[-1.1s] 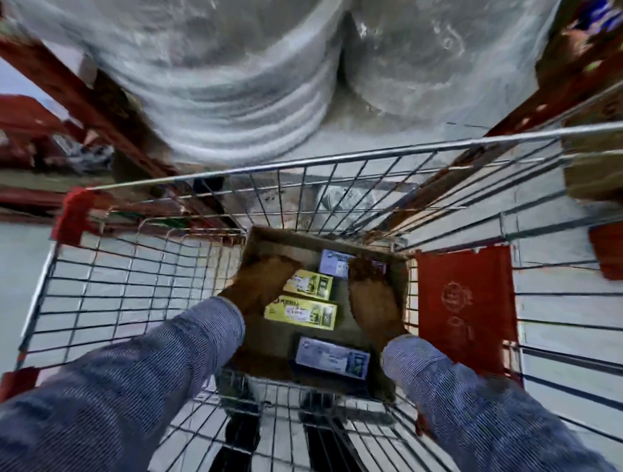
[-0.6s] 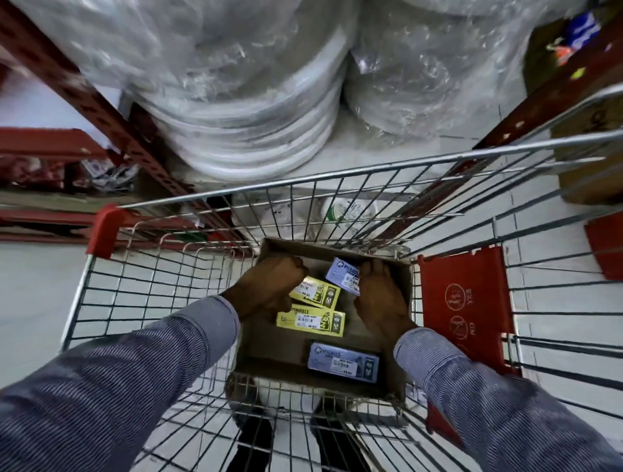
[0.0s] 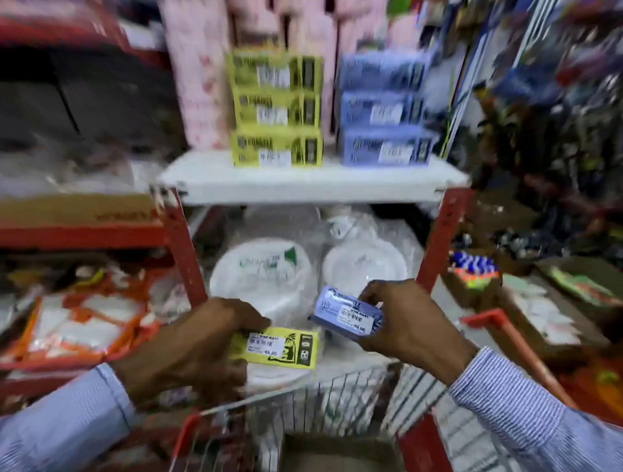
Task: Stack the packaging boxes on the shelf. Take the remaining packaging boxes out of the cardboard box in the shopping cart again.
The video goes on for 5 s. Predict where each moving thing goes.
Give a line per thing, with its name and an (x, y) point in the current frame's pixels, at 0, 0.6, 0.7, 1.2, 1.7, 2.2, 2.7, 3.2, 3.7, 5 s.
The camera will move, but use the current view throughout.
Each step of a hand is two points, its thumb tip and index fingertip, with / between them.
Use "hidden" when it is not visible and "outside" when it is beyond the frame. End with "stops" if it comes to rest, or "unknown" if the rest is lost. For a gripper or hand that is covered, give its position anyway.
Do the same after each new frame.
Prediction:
yellow packaging box: (274, 347) (262, 106) (270, 101) (280, 117) (278, 120) (278, 116) stops
blue packaging box: (348, 313) (389, 93) (387, 101) (378, 123) (381, 123) (384, 120) (391, 120) stops
yellow packaging box: outside outside outside outside outside outside outside outside outside (229, 171)
blue packaging box: outside outside outside outside outside outside outside outside outside (354, 194)
left hand: (246, 370)/(269, 324) (229, 140)/(244, 88) (245, 133)/(254, 81) (261, 132)/(271, 93) (252, 124)/(270, 96) (257, 127)/(270, 95) (302, 284)/(296, 222) outside/(316, 462) outside (218, 221)/(207, 160)
right hand: (361, 344)/(365, 313) (396, 116)/(404, 63) (400, 114)/(400, 71) (389, 132)/(383, 99) (386, 130)/(386, 101) (383, 131)/(389, 97) (346, 279)/(363, 210) outside/(370, 457) outside (363, 226)/(369, 190)

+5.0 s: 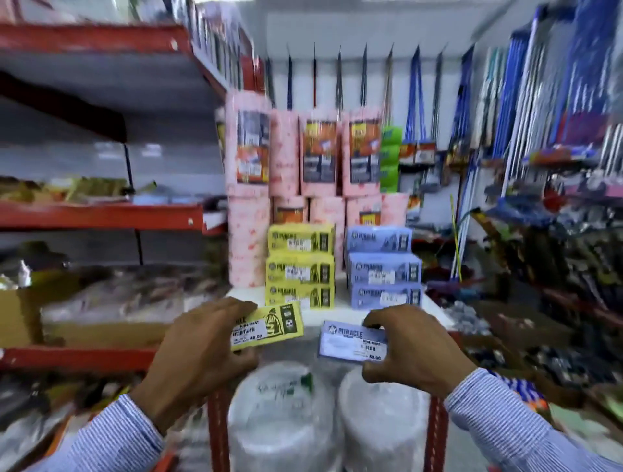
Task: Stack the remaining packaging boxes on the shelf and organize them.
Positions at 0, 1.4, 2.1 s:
yellow packaging box: (265, 326) (293, 242) (298, 242)
blue packaging box: (357, 343) (385, 242) (391, 242)
left hand: (254, 366)/(250, 315) (281, 254)/(292, 223) (313, 259)/(325, 225)
right hand: (364, 372)/(369, 338) (305, 263)/(300, 224) (356, 261)/(350, 224)

